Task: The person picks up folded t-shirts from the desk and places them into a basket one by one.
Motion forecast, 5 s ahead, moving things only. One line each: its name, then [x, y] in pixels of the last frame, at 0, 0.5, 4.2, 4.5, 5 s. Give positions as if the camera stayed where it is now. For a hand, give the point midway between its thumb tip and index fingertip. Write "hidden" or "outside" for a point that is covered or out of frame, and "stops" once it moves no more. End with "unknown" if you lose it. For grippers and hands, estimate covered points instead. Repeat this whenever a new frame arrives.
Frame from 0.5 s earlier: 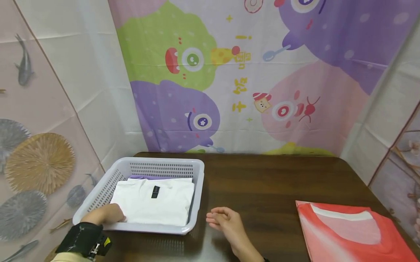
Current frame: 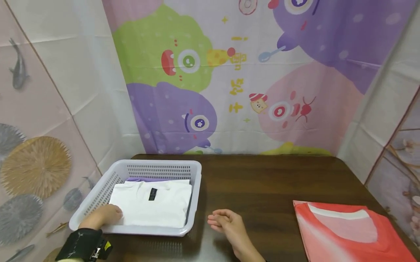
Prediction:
red and pink folded t-shirt: [350, 238] [350, 238] [284, 236] [286, 237] [268, 239]

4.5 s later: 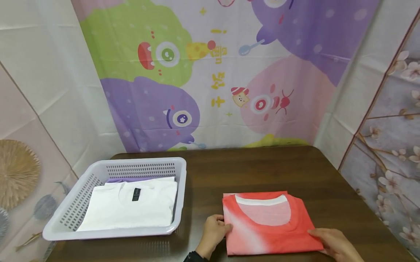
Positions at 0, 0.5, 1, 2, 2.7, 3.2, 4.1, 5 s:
red and pink folded t-shirt: [270, 225] [253, 229] [238, 235] [239, 234] [241, 232] [241, 232] [240, 229] [229, 215]
left hand: [226, 219] [211, 224] [195, 227] [201, 211] [205, 209] [205, 210] [202, 210] [189, 196]
right hand: [300, 228] [283, 231] [267, 231] [258, 212] [258, 209] [258, 208] [259, 208] [254, 196]

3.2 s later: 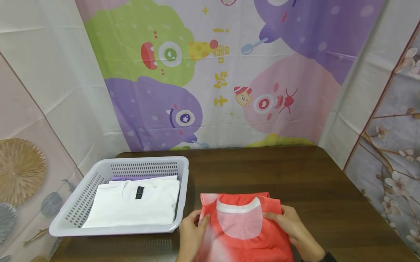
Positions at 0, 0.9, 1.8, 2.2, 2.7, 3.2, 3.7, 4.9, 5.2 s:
red and pink folded t-shirt: [242, 231] [241, 228] [230, 214] [222, 207] [204, 196] [177, 191] [149, 191] [119, 194] [121, 197]
left hand: [207, 209] [203, 209] [190, 195] [180, 187] [160, 177] [131, 175] [103, 176] [74, 184] [79, 189]
right hand: [260, 208] [261, 208] [255, 196] [250, 189] [236, 179] [216, 177] [193, 177] [160, 182] [161, 189]

